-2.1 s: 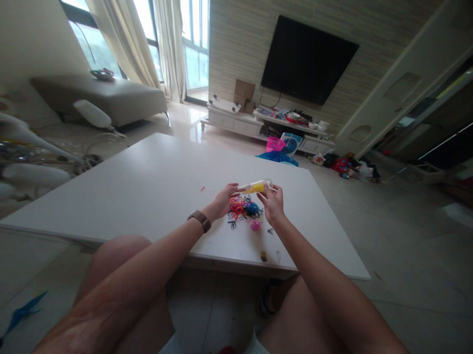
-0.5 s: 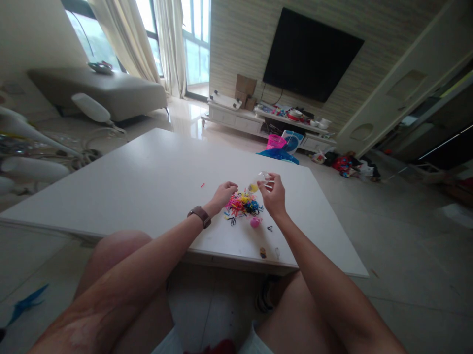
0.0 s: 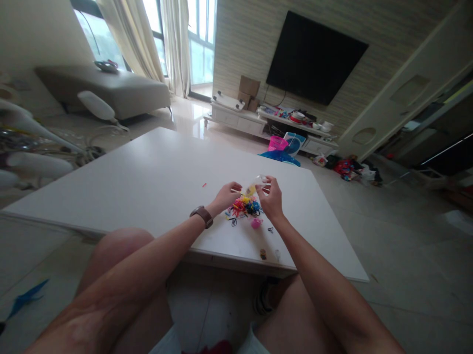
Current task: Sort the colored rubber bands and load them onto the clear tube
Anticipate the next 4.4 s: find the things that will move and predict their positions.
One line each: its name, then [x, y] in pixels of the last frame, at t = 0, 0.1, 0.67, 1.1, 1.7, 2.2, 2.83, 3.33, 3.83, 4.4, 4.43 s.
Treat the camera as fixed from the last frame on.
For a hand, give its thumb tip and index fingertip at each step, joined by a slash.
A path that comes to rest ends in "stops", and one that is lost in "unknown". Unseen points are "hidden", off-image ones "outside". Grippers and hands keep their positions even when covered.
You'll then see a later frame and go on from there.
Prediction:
clear plastic container: [256, 185] [257, 182] [259, 182] [264, 181] [261, 185] [292, 194] stops
pink plastic lid: [256, 223] [256, 223] [256, 223] [256, 223] [256, 223] [256, 223] [256, 223] [258, 222] [299, 221] stops
left hand: [239, 196]/[242, 190] [240, 197]/[243, 190] [238, 198]/[242, 191] [248, 200]/[247, 188] [250, 194]/[248, 182] [231, 208]/[237, 197] [227, 212]/[231, 204] [220, 203]/[222, 197] [218, 195]/[212, 190] [221, 181]/[224, 181] [217, 179]/[220, 179]
right hand: [258, 184]/[264, 177] [259, 184]/[264, 177] [261, 182]/[267, 174] [269, 177]/[275, 175] [261, 192]/[263, 183] [282, 199]/[289, 197] [274, 225]/[272, 226] [258, 222]/[258, 220] [294, 218]/[293, 215] [229, 213]/[237, 192] [227, 212]/[235, 192]

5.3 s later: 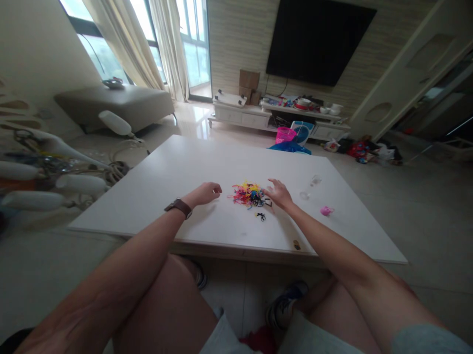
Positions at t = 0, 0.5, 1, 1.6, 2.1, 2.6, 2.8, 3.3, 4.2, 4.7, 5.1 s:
pile of colored rubber bands: [250, 195] [240, 193] [244, 194] [244, 194] [244, 192] [244, 193] [238, 194] [240, 195] [227, 197] stops
left hand: [219, 195]/[221, 195] [216, 198]/[217, 199] [220, 200]/[222, 200] [220, 204]/[221, 205] [222, 205]/[222, 205] [220, 206]/[220, 205] [220, 205]/[221, 205] [222, 204]/[223, 205] [213, 199]/[214, 200] stops
right hand: [263, 191]/[267, 181] [230, 197]/[235, 186] [251, 183]/[251, 176] [240, 210]/[240, 193] [247, 180]/[247, 174] [262, 186]/[261, 185] [240, 184]/[239, 182] [255, 187]/[254, 185] [232, 174]/[229, 177] [226, 173]/[223, 177] [258, 195]/[259, 192]

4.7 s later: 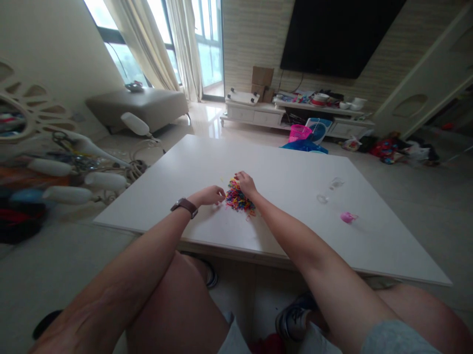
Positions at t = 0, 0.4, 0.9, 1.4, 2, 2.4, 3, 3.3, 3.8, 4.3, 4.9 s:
pile of colored rubber bands: [239, 197] [239, 197] [227, 187] [225, 187] [220, 190] [221, 186] [214, 193] [216, 193] [213, 186] [214, 183] [215, 189]
left hand: [224, 200]/[225, 201] [223, 198]/[224, 198] [221, 188]/[223, 191] [227, 204]/[231, 209] [242, 212]/[246, 205] [229, 201]/[233, 196] [209, 180]/[208, 179] [204, 184]/[208, 181] [235, 196]/[237, 188] [226, 193]/[230, 188] [233, 183]/[227, 177]
right hand: [239, 173]/[235, 177] [272, 197]/[272, 194] [230, 181]/[229, 177] [234, 179]/[232, 179] [223, 174]/[220, 180] [241, 180]/[239, 179] [224, 177]/[223, 176] [232, 175]/[230, 173] [245, 178]/[242, 176] [253, 186]/[249, 183] [250, 186]/[246, 185]

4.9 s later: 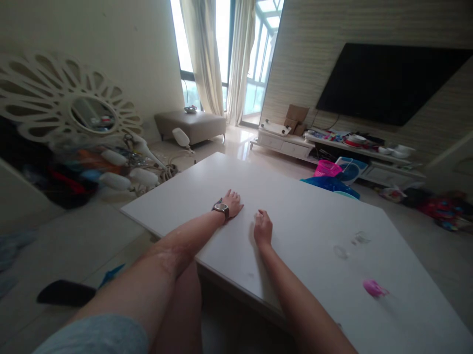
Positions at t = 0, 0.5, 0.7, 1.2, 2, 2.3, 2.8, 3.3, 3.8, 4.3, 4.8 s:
left hand: [245, 205]/[241, 197] [239, 201]/[237, 201] [247, 211]/[246, 201] [231, 194]/[231, 193] [233, 196]/[234, 194] [236, 203]/[238, 199] [237, 204]/[240, 203] [236, 202]/[240, 202] [237, 209]/[237, 210] [233, 212]/[234, 213] [236, 208]/[237, 198]

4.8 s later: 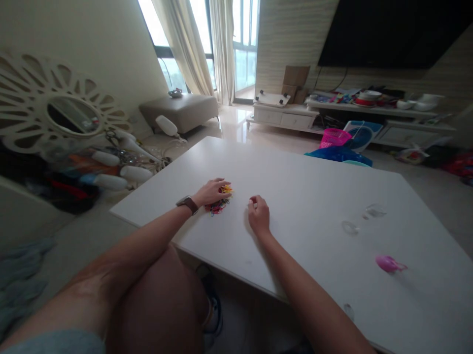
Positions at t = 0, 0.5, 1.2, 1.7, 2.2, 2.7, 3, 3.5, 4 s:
pile of colored rubber bands: [219, 200] [226, 188] [213, 196] [213, 195] [205, 195] stops
yellow rubber band: hidden hidden hidden hidden hidden [230, 191] [237, 193] [255, 194] [257, 195]
left hand: [231, 196]/[231, 185] [229, 194]/[233, 190] [235, 208]/[239, 198] [223, 194]/[226, 184] [210, 189]/[213, 185] [216, 187]/[219, 186] [220, 188]/[223, 187] [220, 190]/[223, 191] [216, 190]/[218, 189]
right hand: [252, 201]/[250, 202] [250, 204]/[247, 204] [255, 204]/[253, 203] [255, 205]/[253, 204] [239, 198]/[238, 199] [229, 193]/[229, 194] [238, 188]/[240, 190] [256, 191]/[256, 192] [259, 196]/[257, 195]

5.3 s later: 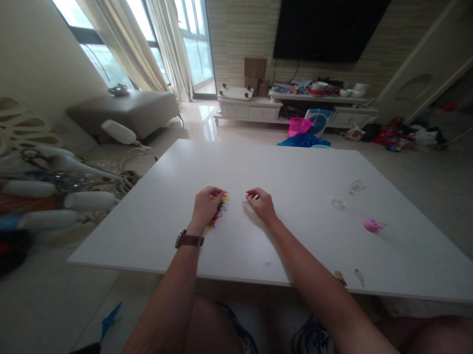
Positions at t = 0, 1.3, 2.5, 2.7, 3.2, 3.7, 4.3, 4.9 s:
left hand: [224, 192]/[224, 194] [212, 196]/[214, 195] [209, 205]/[209, 205] [209, 204]/[209, 203] [205, 205]/[206, 203] [210, 209]/[210, 207] [209, 201]/[209, 201] [240, 213]/[242, 215]
right hand: [247, 196]/[246, 194] [255, 207]/[252, 206] [255, 206]/[253, 205] [257, 204]/[256, 204] [260, 201]/[259, 203] [259, 202]/[258, 203] [260, 201]/[258, 202] [246, 217]/[244, 217]

